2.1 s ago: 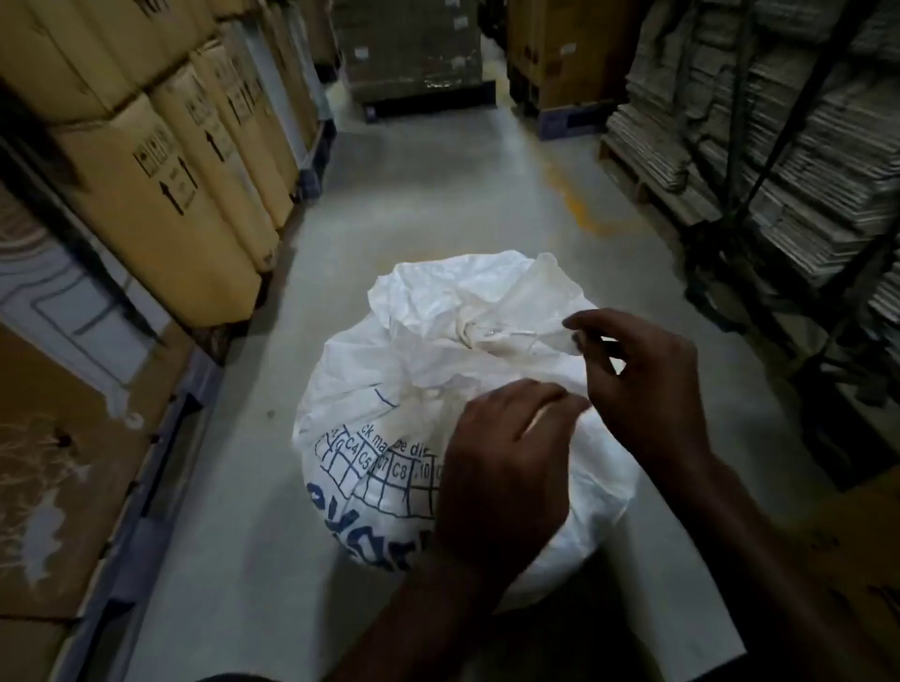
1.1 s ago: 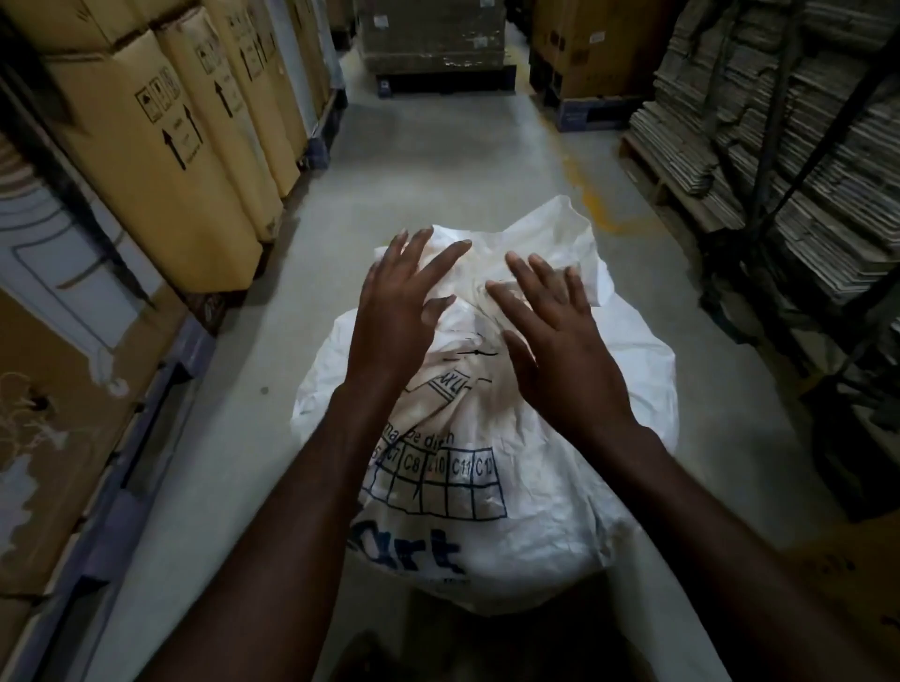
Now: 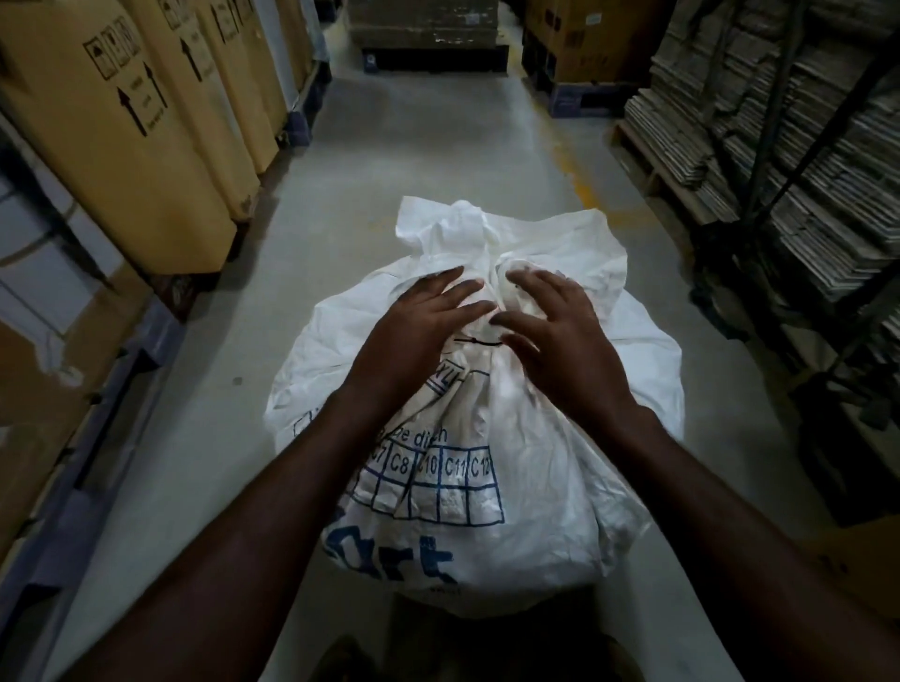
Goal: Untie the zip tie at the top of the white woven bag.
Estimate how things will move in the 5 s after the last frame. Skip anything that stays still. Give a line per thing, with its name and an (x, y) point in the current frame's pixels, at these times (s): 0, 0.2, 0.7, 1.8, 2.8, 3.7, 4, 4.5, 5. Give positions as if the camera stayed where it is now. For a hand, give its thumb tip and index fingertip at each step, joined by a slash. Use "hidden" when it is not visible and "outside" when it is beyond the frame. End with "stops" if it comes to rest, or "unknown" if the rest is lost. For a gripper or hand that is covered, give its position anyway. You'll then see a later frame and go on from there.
white woven bag: (475, 415) (474, 412) (473, 412) (474, 408) (475, 413) (500, 439) stops
black zip tie: (481, 342) (478, 336) (488, 343) (491, 338) (522, 339) (591, 384) (589, 395) (594, 377) (606, 389)
left hand: (448, 322)/(489, 295) (460, 320)/(490, 295) (476, 342)/(484, 338) (482, 336)/(494, 327) (480, 343)/(489, 325) (560, 403)/(592, 389) (551, 445)/(536, 393) (561, 431)/(552, 405) (581, 400)/(579, 377)
right hand: (509, 337)/(497, 315) (504, 348)/(503, 343) (493, 348)/(492, 350) (515, 347)/(512, 347) (548, 344)/(539, 344) (713, 423)/(710, 417) (809, 465)/(823, 453) (813, 472)/(794, 447) (805, 484)/(817, 459)

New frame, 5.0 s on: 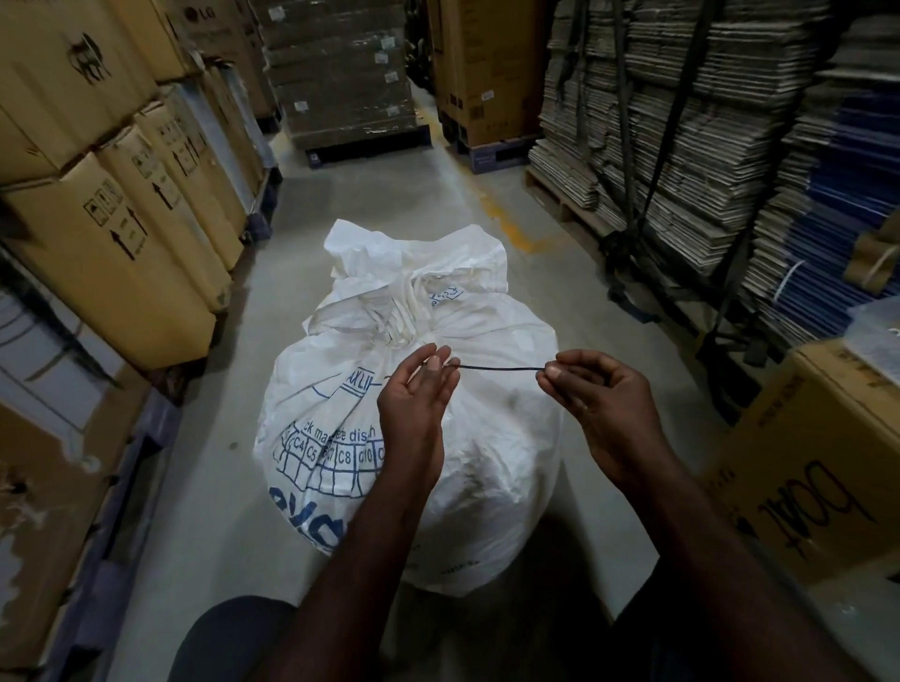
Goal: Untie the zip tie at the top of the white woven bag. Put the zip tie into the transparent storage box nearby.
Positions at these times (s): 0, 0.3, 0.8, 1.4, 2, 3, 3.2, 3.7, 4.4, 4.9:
white woven bag: (411, 413) (411, 413) (411, 413) (411, 413) (411, 413) (411, 413) (411, 413) (411, 413) (394, 398) (394, 409)
black zip tie: (498, 368) (521, 343) (754, 336) outside outside hidden hidden hidden hidden hidden
left hand: (436, 362)/(436, 351) (463, 341)/(466, 328) (684, 305)/(678, 284) outside outside (841, 297)/(857, 288) (725, 310)/(735, 297) (379, 360)/(393, 343) (347, 322)/(353, 279) (371, 388)/(393, 369)
right hand: (554, 377)/(560, 362) (579, 363)/(584, 348) (860, 395)/(849, 383) outside outside outside/(892, 321) (762, 338)/(752, 312) (435, 378)/(420, 361) (400, 304)/(355, 263) (403, 401)/(447, 385)

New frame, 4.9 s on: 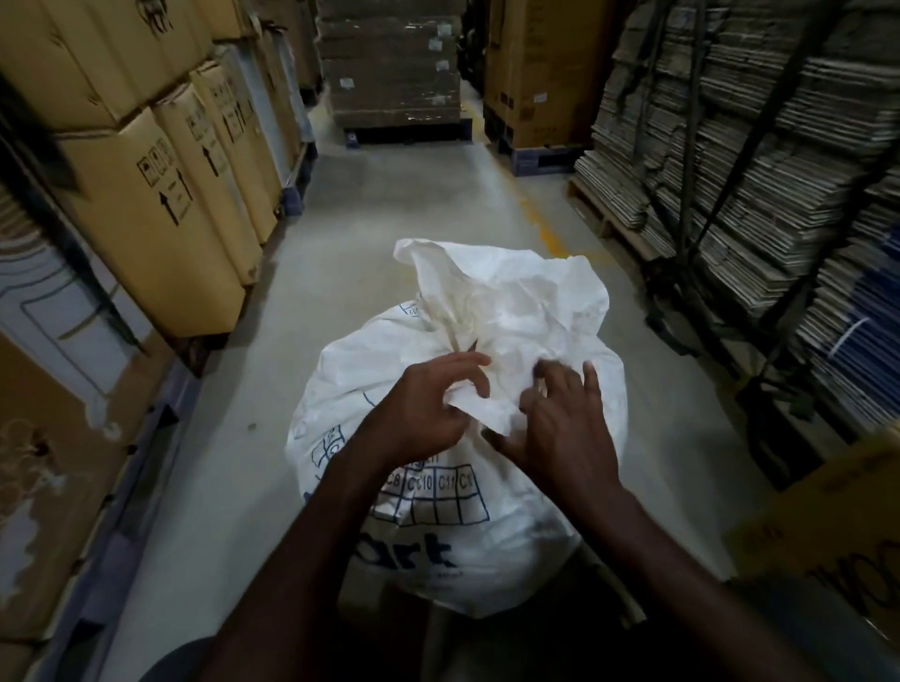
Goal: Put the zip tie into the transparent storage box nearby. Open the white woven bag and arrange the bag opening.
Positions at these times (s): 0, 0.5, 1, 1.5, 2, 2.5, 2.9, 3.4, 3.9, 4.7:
white woven bag: (458, 429) (460, 422) (457, 419) (463, 421) (457, 407) (490, 425) (476, 408) (485, 384) (484, 419) (478, 415)
left hand: (460, 415)/(485, 397) (511, 462)/(505, 368) (503, 430)/(466, 348) (455, 386)/(410, 385) (490, 378)/(459, 310) (460, 406)/(400, 324) (456, 336)/(431, 321) (458, 347)/(457, 283) (447, 391)/(443, 315) (394, 378)/(401, 307)
right hand: (488, 431)/(530, 417) (499, 476)/(511, 471) (512, 408)/(492, 344) (552, 430)/(547, 429) (492, 378)/(487, 358) (577, 410)/(599, 384) (527, 372)/(515, 361) (404, 435)/(425, 410) (419, 550)/(424, 512) (488, 301)/(474, 267)

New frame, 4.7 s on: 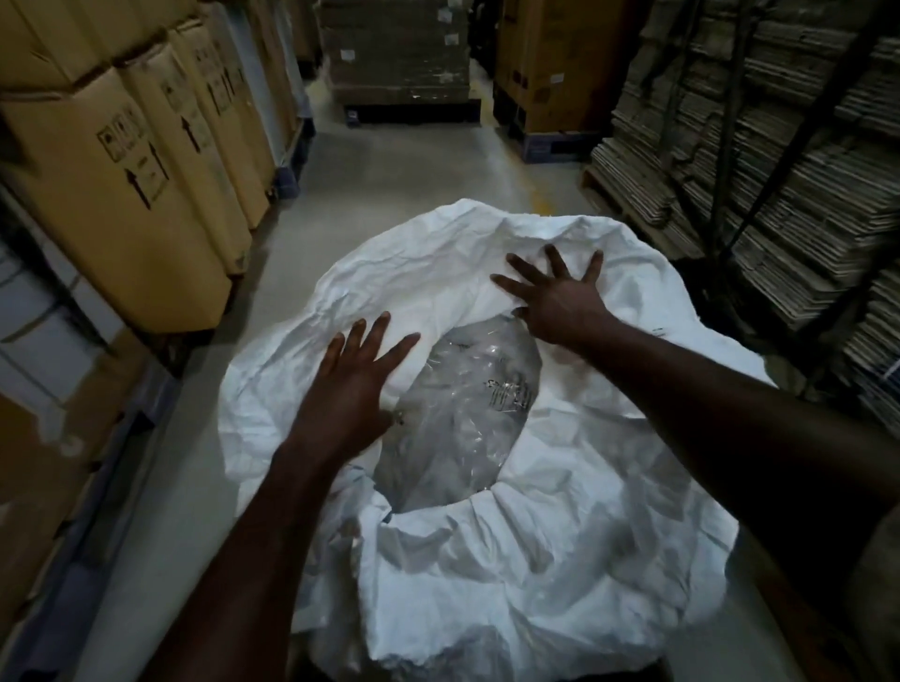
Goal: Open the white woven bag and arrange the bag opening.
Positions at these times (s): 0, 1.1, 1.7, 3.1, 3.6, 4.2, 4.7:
white woven bag: (492, 443) (479, 428) (511, 456) (497, 511) (491, 522) (492, 501) (486, 492)
left hand: (398, 410)/(410, 325) (330, 355)/(369, 311) (488, 481)/(501, 429) (479, 564)/(463, 461) (413, 529)/(435, 520) (548, 671)/(476, 549) (423, 508)/(434, 478)
right hand: (513, 316)/(498, 274) (600, 398)/(584, 357) (619, 530)/(602, 473) (541, 527)/(531, 484) (513, 642)/(495, 509) (538, 535)/(530, 496) (558, 544)/(516, 464)

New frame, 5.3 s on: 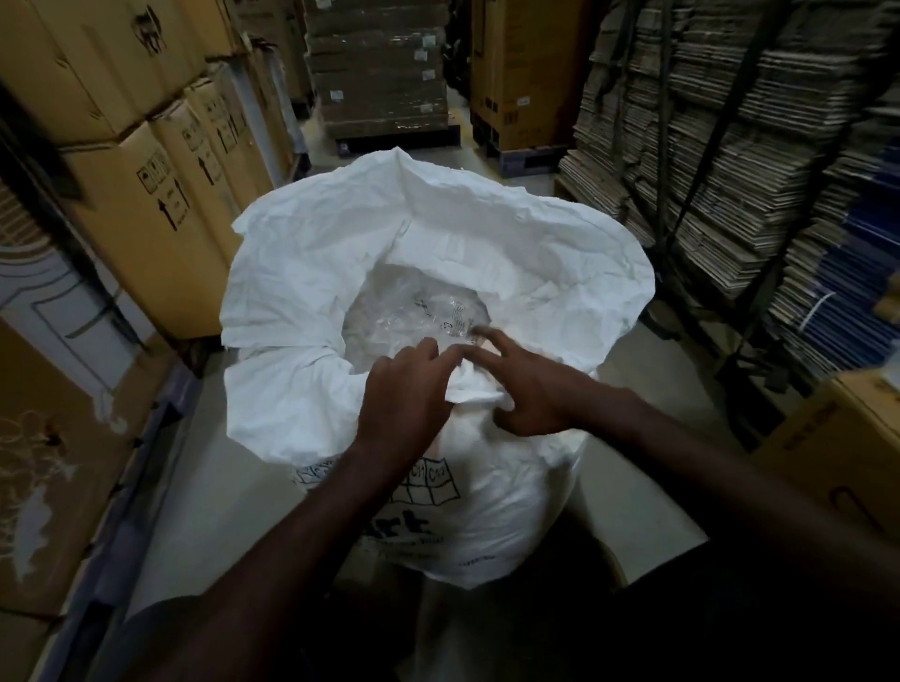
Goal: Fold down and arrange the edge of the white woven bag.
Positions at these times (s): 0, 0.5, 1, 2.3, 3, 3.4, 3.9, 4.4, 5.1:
white woven bag: (429, 363) (425, 355) (408, 358) (409, 353) (410, 354) (399, 349) (401, 352) (407, 365) (408, 365)
left hand: (444, 391)/(457, 359) (418, 394)/(449, 375) (518, 351)/(476, 351) (547, 340)/(522, 326) (543, 358)/(535, 342) (525, 334)/(528, 332) (504, 287)/(507, 286) (512, 245)/(496, 248) (542, 270)/(505, 287)
right hand: (499, 411)/(457, 345) (540, 403)/(476, 321) (514, 331)/(509, 316) (542, 325)/(528, 314) (530, 323)/(581, 282) (542, 315)/(531, 287) (541, 318)/(537, 288) (536, 350)/(530, 280) (538, 329)/(562, 266)

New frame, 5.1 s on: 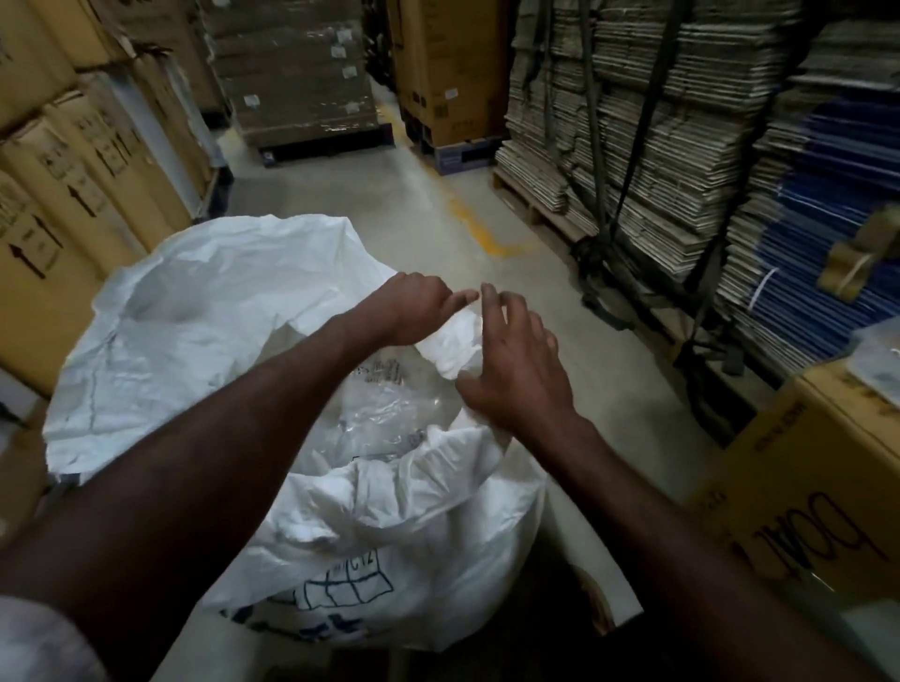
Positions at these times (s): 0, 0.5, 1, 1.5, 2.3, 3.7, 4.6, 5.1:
white woven bag: (312, 436) (305, 425) (282, 404) (287, 400) (321, 415) (325, 439) (334, 435) (331, 457)
left hand: (467, 294)/(428, 318) (419, 373)/(461, 301) (426, 305)/(426, 303) (366, 340)/(388, 239) (343, 229)/(355, 288) (321, 283)/(309, 241) (212, 288)/(229, 343) (233, 309)/(238, 325)
right hand: (467, 371)/(487, 291) (515, 367)/(499, 338) (471, 349)/(458, 288) (441, 328)/(432, 263) (373, 337)/(352, 268) (341, 313)/(337, 272) (335, 305)/(298, 235) (266, 319)/(275, 307)

